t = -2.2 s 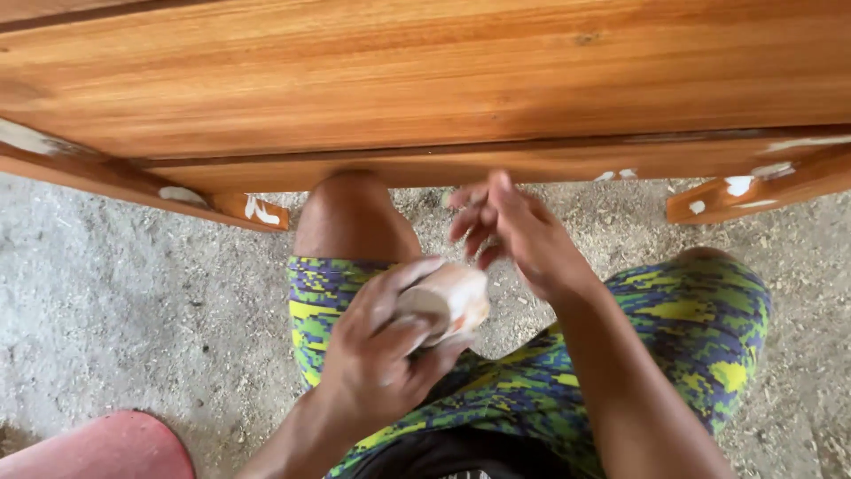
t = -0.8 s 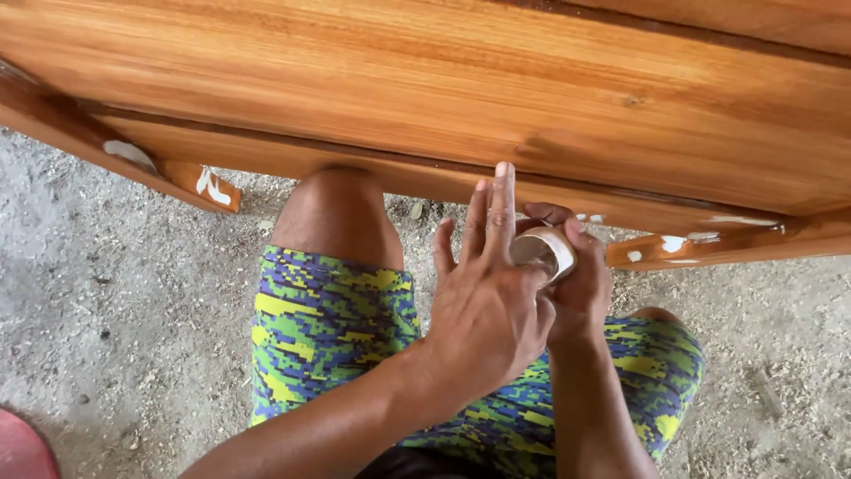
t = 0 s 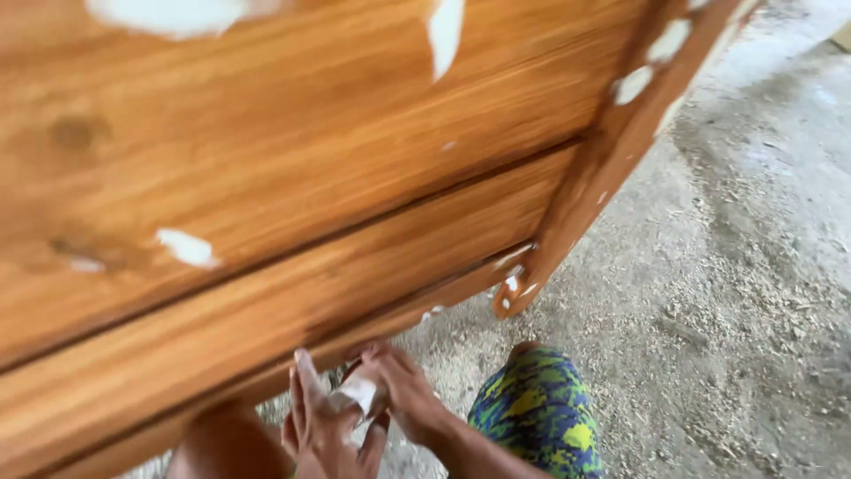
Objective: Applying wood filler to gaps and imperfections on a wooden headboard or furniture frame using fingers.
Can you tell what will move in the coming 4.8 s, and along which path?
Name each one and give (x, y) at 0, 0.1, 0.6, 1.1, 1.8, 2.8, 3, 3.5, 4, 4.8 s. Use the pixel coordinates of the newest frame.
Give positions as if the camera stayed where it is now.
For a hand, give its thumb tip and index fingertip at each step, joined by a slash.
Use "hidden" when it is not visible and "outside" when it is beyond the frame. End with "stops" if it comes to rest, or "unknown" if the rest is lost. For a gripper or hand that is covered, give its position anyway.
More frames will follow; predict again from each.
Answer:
small white cup of wood filler: (354, 397) (360, 390) (361, 387) (362, 387) (391, 375) (392, 353) stops
left hand: (375, 425)/(331, 376) (375, 419)/(320, 362) (367, 407)/(351, 369) unknown
right hand: (374, 355)/(356, 356) (376, 353)/(355, 355) (378, 346)/(355, 355) (379, 347)/(355, 354) (399, 329)/(367, 343) (412, 317)/(381, 323) stops

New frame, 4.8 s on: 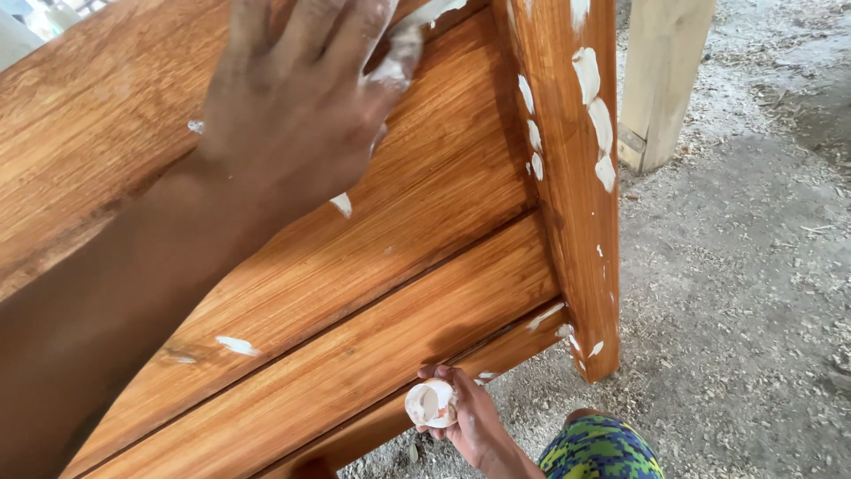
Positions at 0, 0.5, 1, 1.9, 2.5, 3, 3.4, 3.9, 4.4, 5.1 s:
small white cup of wood filler: (431, 403) (431, 402) (430, 403) (435, 403) (436, 404) (439, 405) (440, 404) (445, 412) (438, 427) (428, 435)
left hand: (374, 87)/(375, 64) (413, 43)/(424, 36) (402, 40)/(401, 35) (392, 58)/(406, 41) (410, 29)/(413, 21) (340, 82)/(362, 87) (418, 89)/(406, 61) (397, 183)/(384, 103) (456, 478)/(436, 451) (451, 462)/(437, 460)
right hand: (443, 370)/(423, 377) (444, 370)/(423, 376) (444, 368)/(423, 377) (448, 370)/(427, 377) (450, 371)/(428, 379) (455, 370)/(431, 379) (455, 372)/(433, 379) (459, 376)/(434, 383) (448, 390)/(428, 398) (437, 395)/(419, 401)

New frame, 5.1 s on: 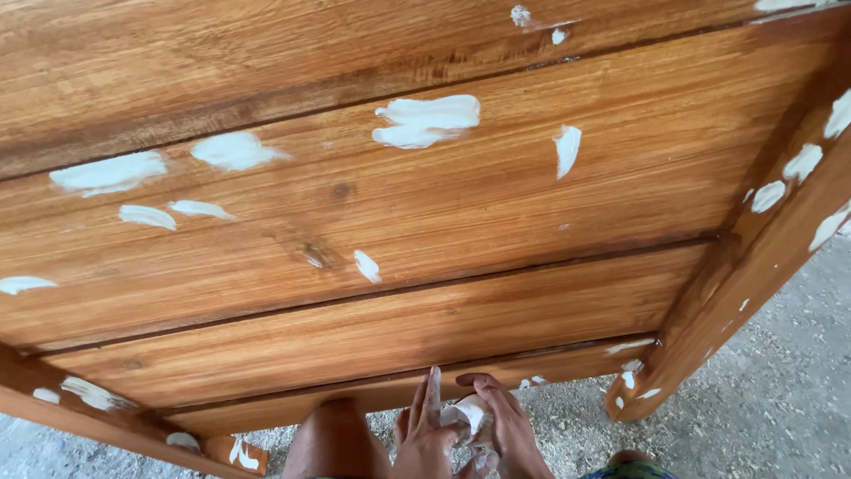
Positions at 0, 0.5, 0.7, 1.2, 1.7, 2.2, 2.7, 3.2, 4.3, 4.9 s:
small white cup of wood filler: (465, 416) (478, 412) (486, 411) (488, 414) (492, 419) (491, 414) (485, 409) (482, 413) (460, 422) (472, 412)
left hand: (482, 450)/(463, 443) (468, 435)/(476, 400) (439, 420)/(466, 387) (453, 262)/(480, 187) (496, 179)/(510, 87) (467, 164)/(430, 93) (470, 161)/(447, 73) (452, 417)/(454, 356) (485, 460)/(459, 449) (463, 433)/(465, 399)
right hand: (489, 383)/(464, 382) (497, 379)/(466, 380) (499, 369)/(466, 378) (499, 379)/(469, 383) (507, 383)/(475, 384) (507, 379)/(476, 380) (502, 376)/(470, 379) (501, 377)/(469, 380) (482, 386)/(469, 391) (489, 378)/(458, 381)

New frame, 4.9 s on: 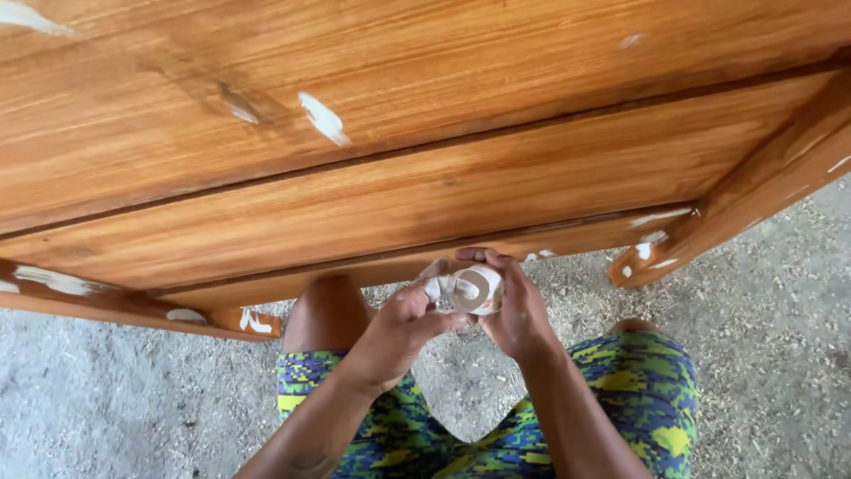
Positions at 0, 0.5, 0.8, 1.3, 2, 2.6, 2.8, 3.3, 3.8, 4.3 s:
small white cup of wood filler: (476, 290) (485, 299) (488, 298) (494, 297) (489, 296) (492, 294) (491, 292) (491, 291) (501, 291) (470, 299)
left hand: (466, 317)/(469, 279) (354, 231)/(361, 150) outside outside outside outside outside outside outside (460, 328)/(449, 297)
right hand: (497, 255)/(461, 259) (505, 260)/(471, 264) (507, 258)/(473, 265) (515, 260)/(479, 263) (514, 257)/(474, 263) (514, 254)/(476, 262) (514, 254)/(476, 261) (512, 254)/(477, 260) (519, 254)/(485, 261) (481, 285)/(461, 271)

